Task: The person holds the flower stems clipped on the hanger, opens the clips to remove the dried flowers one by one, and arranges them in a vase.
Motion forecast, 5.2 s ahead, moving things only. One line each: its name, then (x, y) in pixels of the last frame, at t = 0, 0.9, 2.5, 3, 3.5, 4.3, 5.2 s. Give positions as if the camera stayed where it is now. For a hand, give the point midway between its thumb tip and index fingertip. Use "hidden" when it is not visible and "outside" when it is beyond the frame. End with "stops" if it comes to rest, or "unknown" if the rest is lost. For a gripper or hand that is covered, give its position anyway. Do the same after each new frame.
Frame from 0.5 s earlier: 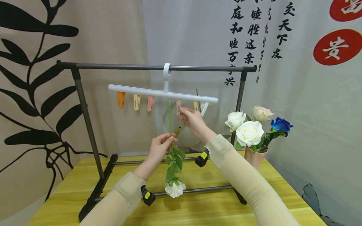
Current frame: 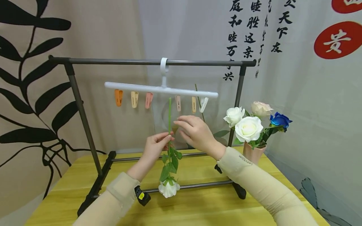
large white rose with leafy stem: (170, 162) (171, 170) (167, 152) (172, 109) (209, 57) (266, 45) (276, 82)
left hand: (169, 134) (175, 142) (161, 134) (176, 128) (187, 124) (195, 115) (197, 114)
right hand: (174, 126) (172, 135) (200, 109) (217, 90) (239, 84) (262, 94) (262, 122)

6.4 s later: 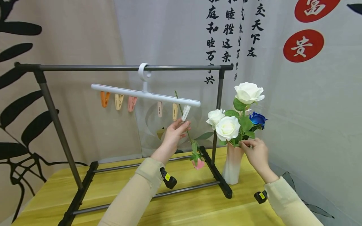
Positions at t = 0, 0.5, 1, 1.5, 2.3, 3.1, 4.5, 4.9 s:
large white rose with leafy stem: (245, 107) (251, 117) (255, 118) (250, 116) (245, 114) (253, 121) stops
left hand: (184, 120) (186, 121) (186, 121) (187, 121) (187, 122) (185, 124) (187, 129) (189, 134)
right hand: (237, 143) (240, 150) (240, 147) (238, 143) (236, 142) (242, 145) (185, 104) (185, 104)

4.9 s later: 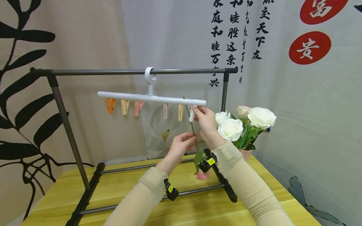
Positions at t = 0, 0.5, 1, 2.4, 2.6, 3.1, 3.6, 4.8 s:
pink rose with thin stem: (197, 149) (193, 172) (186, 182) (162, 204) (161, 205) (162, 208) (177, 191) (269, 118)
left hand: (193, 136) (192, 152) (188, 164) (167, 181) (166, 185) (169, 189) (170, 176) (236, 155)
right hand: (190, 106) (191, 105) (193, 102) (168, 169) (166, 172) (168, 176) (194, 161) (242, 144)

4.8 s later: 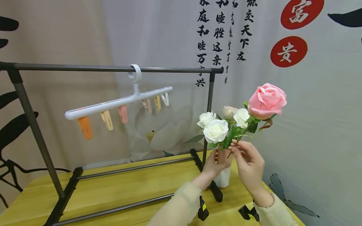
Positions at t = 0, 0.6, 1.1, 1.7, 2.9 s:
pink rose with thin stem: (255, 119) (246, 114) (251, 105) (248, 110) (235, 132)
right hand: (229, 146) (231, 145) (235, 135) (232, 135) (228, 150)

